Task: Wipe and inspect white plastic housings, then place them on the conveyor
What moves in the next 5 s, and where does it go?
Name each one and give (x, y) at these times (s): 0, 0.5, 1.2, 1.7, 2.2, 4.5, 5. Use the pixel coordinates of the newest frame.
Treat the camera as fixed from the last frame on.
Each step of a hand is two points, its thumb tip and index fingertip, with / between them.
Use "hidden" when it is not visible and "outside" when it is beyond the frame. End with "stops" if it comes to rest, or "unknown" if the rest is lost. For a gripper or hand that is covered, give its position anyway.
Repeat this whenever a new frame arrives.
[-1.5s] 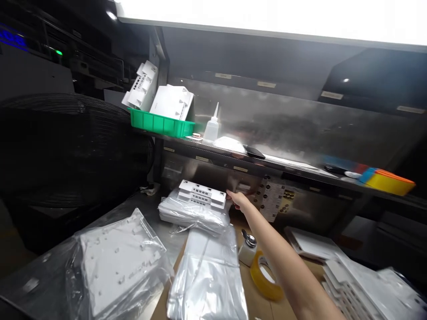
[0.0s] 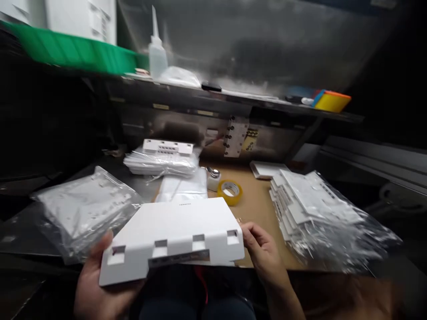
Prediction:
white plastic housing: (175, 236) (183, 241) (193, 234) (163, 235) (154, 235) hidden (182, 224)
small white wiping pad: (230, 190) (230, 190) (230, 190) (228, 190) (232, 188) (150, 282) (165, 297)
left hand: (113, 240)/(134, 220) (133, 223)/(158, 219) (128, 230)/(157, 217) (114, 255)/(125, 224) (111, 266)/(112, 230) unknown
right hand: (241, 230)/(236, 240) (250, 230)/(241, 229) (252, 229)/(239, 224) (229, 191)/(230, 191) (231, 192)/(233, 183) (159, 297)/(149, 284) (176, 289)/(169, 285)

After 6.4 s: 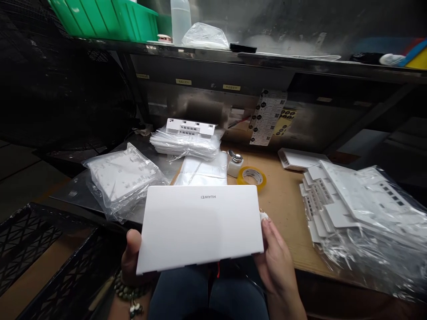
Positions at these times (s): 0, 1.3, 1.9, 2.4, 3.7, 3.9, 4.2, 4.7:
white plastic housing: (202, 226) (240, 223) (219, 209) (209, 212) (182, 216) (184, 214) (182, 216) (190, 220)
small white wiping pad: (264, 218) (317, 232) (274, 217) (194, 266) (264, 231) (265, 232) (264, 230) (264, 200)
left hand: (129, 232)/(156, 221) (142, 209)/(177, 184) (197, 216)/(208, 192) (199, 221)/(188, 184) (145, 236)/(141, 193) (150, 235)/(144, 194) (148, 237)/(144, 203) unknown
right hand: (264, 218)/(258, 212) (325, 232)/(306, 221) (271, 223)/(272, 216) (198, 265)/(190, 261) (261, 229)/(258, 223) (259, 231)/(255, 225) (264, 228)/(259, 222) (260, 201)/(259, 193)

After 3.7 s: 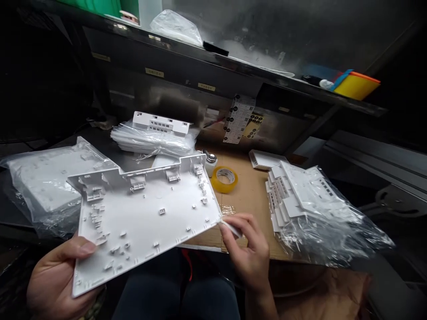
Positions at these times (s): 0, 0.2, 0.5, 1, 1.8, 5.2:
white plastic housing: (147, 222) (149, 219) (148, 221) (156, 226) (177, 239) (137, 286)
small white wiping pad: (231, 228) (231, 229) (231, 227) (232, 198) (192, 193) (225, 176)
left hand: (93, 252)/(92, 199) (99, 249)/(96, 199) (100, 252)/(97, 210) unknown
right hand: (228, 227)/(225, 221) (226, 229)/(222, 223) (231, 225)/(227, 220) (228, 199)/(226, 192) (187, 208)/(182, 200) (201, 278)/(177, 262)

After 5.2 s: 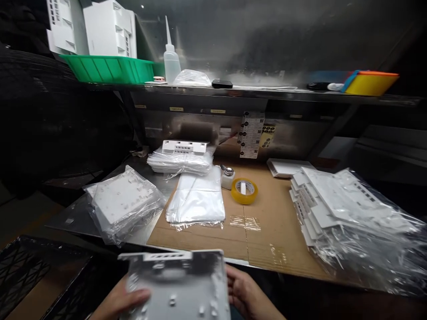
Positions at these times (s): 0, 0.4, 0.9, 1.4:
white plastic housing: (177, 289) (262, 242) (276, 240) (266, 244)
left hand: (161, 278)/(163, 262) (197, 219)/(195, 216) (196, 209)/(189, 205) (190, 201)/(192, 204)
right hand: (231, 284)/(208, 270) (301, 242)/(286, 234) (318, 244)/(302, 235) (301, 243)/(287, 238)

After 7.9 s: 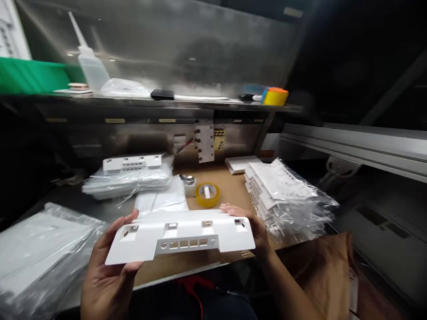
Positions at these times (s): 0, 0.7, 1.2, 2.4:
white plastic housing: (181, 236) (185, 251) (177, 254) (179, 248)
right hand: (236, 227)/(230, 214) (226, 239)/(224, 221) (225, 238)/(220, 223) (238, 241)/(229, 239)

